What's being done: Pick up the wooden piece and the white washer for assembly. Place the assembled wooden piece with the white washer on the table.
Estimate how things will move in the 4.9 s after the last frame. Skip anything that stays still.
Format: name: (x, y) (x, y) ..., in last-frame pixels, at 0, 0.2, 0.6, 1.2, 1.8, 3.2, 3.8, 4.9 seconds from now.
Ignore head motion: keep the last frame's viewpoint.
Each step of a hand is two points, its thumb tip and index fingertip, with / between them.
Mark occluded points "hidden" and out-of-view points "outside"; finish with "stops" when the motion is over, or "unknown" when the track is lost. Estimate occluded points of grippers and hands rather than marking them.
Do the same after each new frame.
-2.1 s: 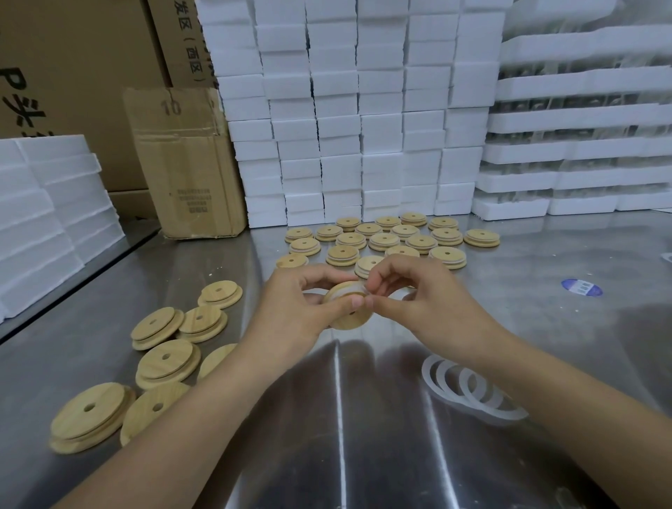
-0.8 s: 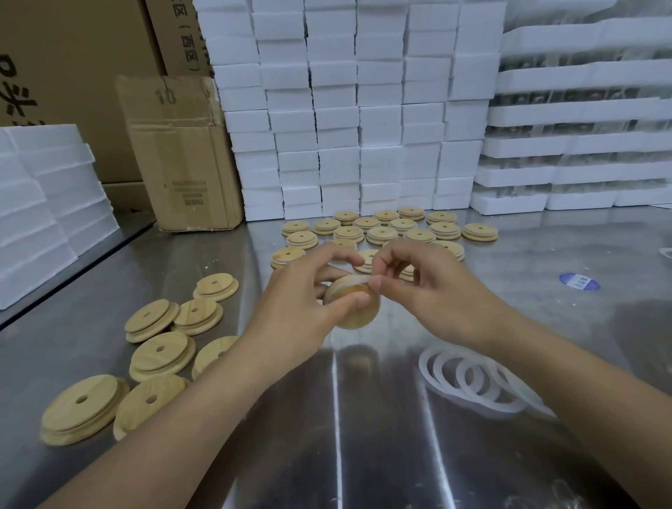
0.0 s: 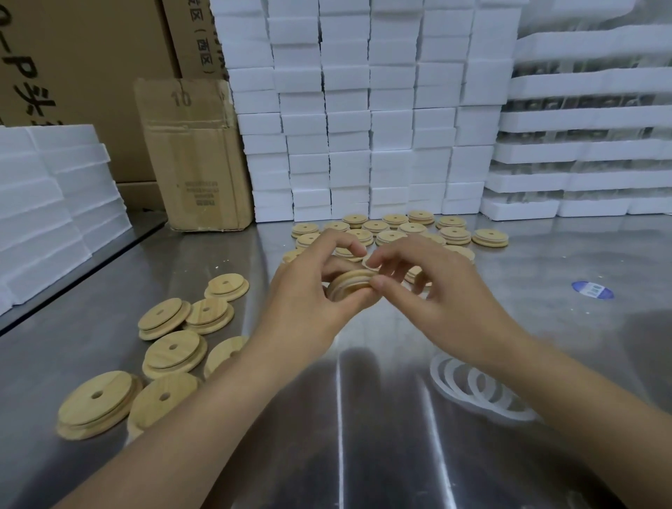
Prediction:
round wooden lid: (352, 285) (349, 284) (365, 263) (376, 260) (453, 256) (457, 272) (455, 253) (455, 253)
white silicone washer: (352, 283) (348, 282) (365, 256) (376, 260) (455, 259) (461, 275) (460, 271) hidden
round wooden lid: (226, 356) (226, 356) (226, 356) (226, 356) (226, 356) (256, 345) (372, 303) (364, 281)
white silicone washer: (455, 375) (455, 375) (455, 375) (455, 375) (455, 375) (455, 375) (455, 375) (395, 294)
round wooden lid: (209, 314) (209, 314) (209, 314) (209, 314) (209, 314) (224, 305) (298, 278) (298, 278)
round wooden lid: (226, 287) (226, 287) (226, 287) (226, 287) (226, 287) (225, 279) (235, 275) (235, 275)
round wooden lid: (164, 317) (164, 317) (164, 317) (164, 317) (164, 317) (181, 301) (266, 279) (266, 279)
round wooden lid: (174, 353) (174, 353) (174, 353) (174, 353) (174, 353) (206, 330) (275, 308) (275, 308)
round wooden lid: (163, 400) (163, 400) (163, 400) (163, 400) (163, 400) (209, 376) hidden (285, 338)
left hand: (386, 288)/(364, 258) (382, 285)/(358, 255) (365, 271)/(364, 236) (367, 273)/(361, 257) (346, 274)/(355, 268) (254, 374)/(249, 311) (397, 309)/(374, 286) (381, 279)/(374, 243)
right hand: (378, 277)/(371, 268) (377, 278)/(357, 265) (378, 279)/(375, 257) (372, 296)/(374, 235) (432, 270)/(454, 246) (449, 288)/(463, 269) (444, 321)/(450, 325) (392, 283)/(392, 285)

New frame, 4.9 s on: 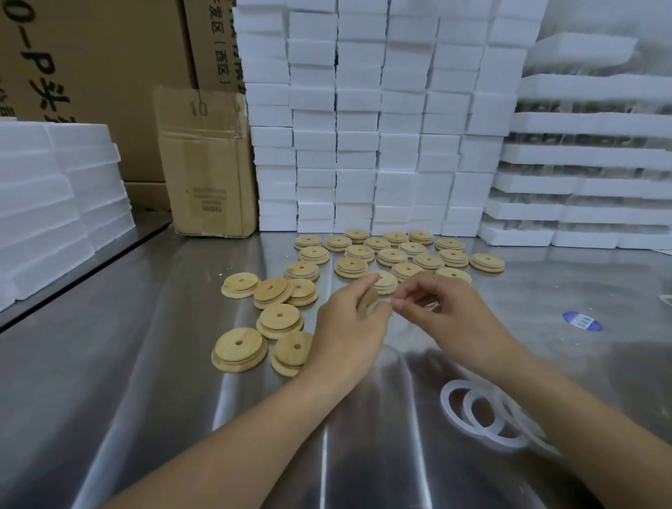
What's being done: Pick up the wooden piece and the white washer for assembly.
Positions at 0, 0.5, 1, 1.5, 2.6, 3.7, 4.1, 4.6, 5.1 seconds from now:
round wooden lid: (368, 300) (383, 309) (382, 314) (390, 318) (392, 320) (393, 326) (388, 312) (393, 317) (391, 308)
left hand: (384, 299)/(379, 264) (387, 301)/(393, 282) (386, 305)/(409, 294) (384, 298)/(398, 290) (382, 301)/(402, 299) (397, 312)/(405, 296) (385, 296)/(385, 278) (393, 301)/(400, 283) (387, 292)/(386, 275)
right hand: (395, 304)/(395, 306) (396, 300)/(398, 299) (395, 308)/(395, 312) (398, 301)/(399, 305) (408, 316)/(407, 306) (399, 302)/(404, 311) (406, 291)/(408, 305) (401, 294)/(400, 298) (404, 286)/(417, 299)

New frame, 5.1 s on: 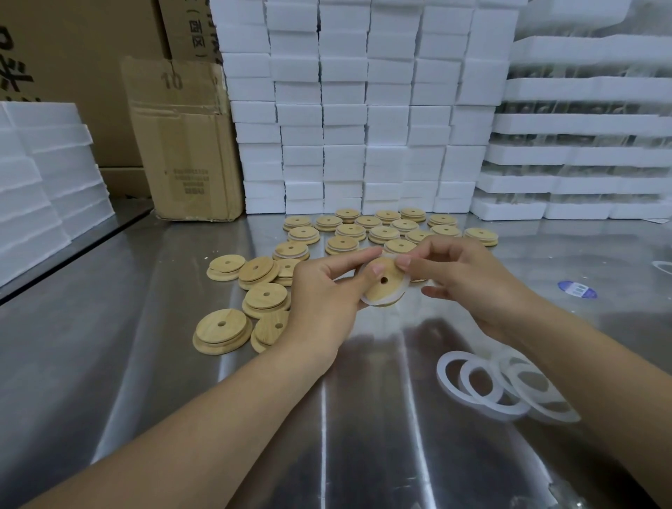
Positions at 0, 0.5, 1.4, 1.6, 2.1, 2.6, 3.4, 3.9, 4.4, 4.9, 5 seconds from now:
round wooden lid: (383, 281) (389, 290) (388, 280) (386, 275) (378, 269) (383, 274) (385, 282) (388, 279) (388, 290) (384, 274) (389, 286)
white silicone washer: (383, 282) (390, 290) (388, 281) (387, 276) (380, 263) (384, 271) (386, 278) (387, 279) (389, 288) (384, 274) (390, 283)
left hand: (379, 266)/(377, 248) (380, 266)/(392, 258) (372, 258)/(391, 258) (367, 257)/(386, 256) (380, 261)/(388, 255) (383, 267)/(391, 253) (387, 274)/(397, 261) (380, 268)/(389, 261) (395, 282)/(401, 274) (380, 262)/(376, 253) (384, 276)/(385, 262)
right hand: (397, 258)/(410, 271) (395, 266)/(396, 271) (404, 254)/(409, 266) (402, 250)/(408, 261) (395, 263)/(400, 259) (396, 255)/(402, 262) (398, 256)/(398, 262) (397, 259)/(404, 262) (413, 288)/(420, 285) (404, 258)/(410, 266) (400, 263)/(404, 270)

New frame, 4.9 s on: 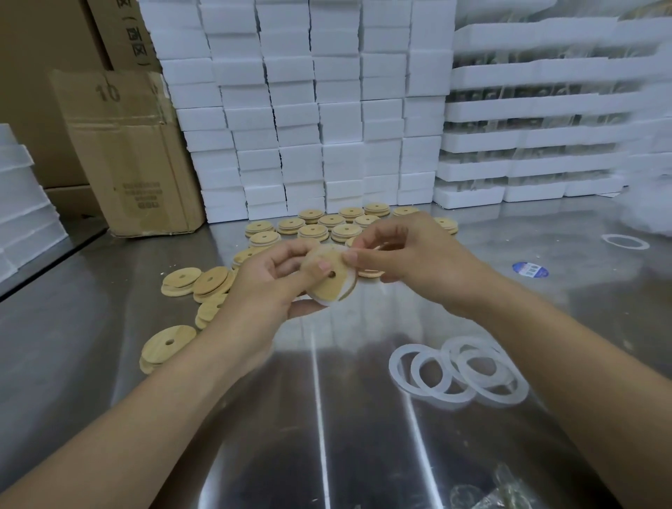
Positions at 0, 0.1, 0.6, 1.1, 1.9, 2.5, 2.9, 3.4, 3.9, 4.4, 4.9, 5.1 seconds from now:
round wooden lid: (331, 275) (337, 286) (331, 297) (335, 288) (324, 279) (327, 289) (324, 289) (308, 270) (309, 265) (318, 274) (398, 243) (407, 242)
white silicone washer: (331, 275) (338, 283) (332, 295) (336, 288) (324, 278) (327, 286) (324, 287) (308, 271) (310, 266) (319, 274) (398, 244) (407, 243)
left hand: (325, 264)/(324, 254) (332, 276)/(333, 262) (335, 282)/(338, 267) (330, 274)/(331, 263) (328, 264)/(331, 251) (338, 269)/(342, 262) (335, 270)/(342, 261) (309, 249)/(317, 246) (301, 243)/(324, 248) (314, 247)/(333, 269) (324, 257)/(334, 259) (329, 264)/(340, 265)
right hand: (349, 257)/(357, 264) (347, 262)/(351, 268) (351, 274)/(355, 277) (350, 266)/(356, 274) (352, 265)/(359, 269) (341, 263)/(345, 274) (343, 263)/(347, 275) (337, 266)/(340, 274) (324, 278)/(320, 246) (330, 301)/(309, 246) (389, 252)/(408, 224) (405, 248)/(424, 230)

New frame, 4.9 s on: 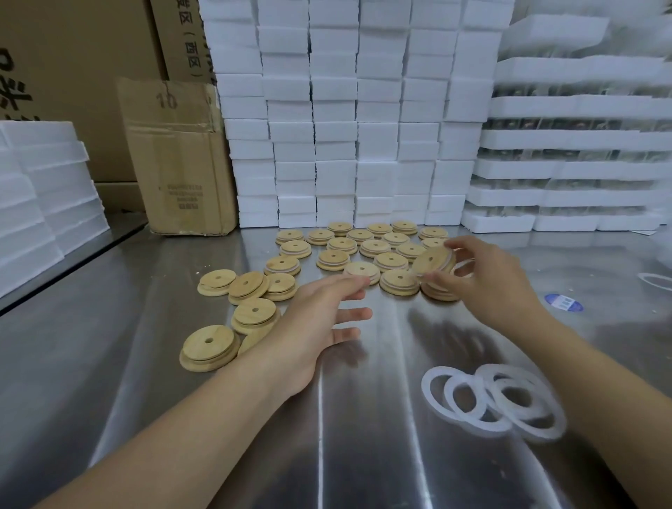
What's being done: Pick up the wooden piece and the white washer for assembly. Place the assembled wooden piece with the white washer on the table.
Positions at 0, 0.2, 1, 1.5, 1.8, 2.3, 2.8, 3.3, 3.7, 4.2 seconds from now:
round wooden lid: (279, 285) (279, 285) (279, 285) (279, 285) (279, 288) (374, 313) (370, 306) (379, 318) (379, 315) (373, 309)
white silicone washer: (454, 394) (454, 394) (454, 394) (454, 394) (454, 394) (436, 376) (408, 346) (384, 320) (379, 315) (373, 312)
round wooden lid: (248, 287) (248, 287) hidden hidden (192, 310) (210, 305) stops
left hand: (364, 272)/(371, 274) (368, 279)/(378, 281) (273, 275)/(276, 259) (237, 279)/(238, 285) (286, 284)/(276, 280) (382, 332)/(383, 287) (373, 330)/(375, 277) (385, 309)/(389, 283) (368, 300)/(386, 276) (380, 295)/(380, 285)
right hand: (423, 272)/(442, 246) (437, 269)/(456, 253) (425, 301)/(431, 304) (418, 315)/(421, 324) (423, 359)/(424, 357) (420, 354)/(424, 358) (397, 319)/(398, 325) (383, 297)/(385, 298) stops

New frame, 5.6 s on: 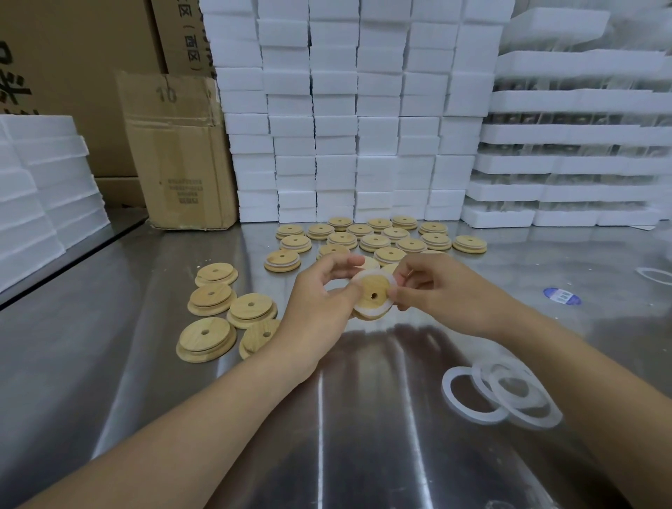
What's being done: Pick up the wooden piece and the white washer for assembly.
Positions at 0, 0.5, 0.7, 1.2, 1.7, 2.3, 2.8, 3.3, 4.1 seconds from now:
round wooden lid: (373, 296) (373, 302) (375, 302) (378, 301) (383, 309) (383, 306) (375, 305) (371, 295) (376, 302)
white silicone washer: (373, 293) (373, 304) (377, 302) (384, 296) (384, 310) (384, 306) (383, 297) (371, 286) (376, 302)
left hand: (360, 283)/(364, 260) (369, 293)/(371, 270) (372, 293)/(373, 271) (375, 294)/(378, 272) (381, 298)/(382, 278) (384, 293)/(383, 278) (369, 294)/(370, 287) (359, 285)/(355, 276) (368, 287)/(363, 281)
right hand: (386, 290)/(397, 294) (389, 285)/(398, 293) (398, 282)/(407, 292) (405, 276)/(414, 286) (404, 317)/(410, 326) (398, 294)/(402, 289) (407, 289)/(411, 297) (391, 287)/(396, 289) (390, 284)/(393, 287)

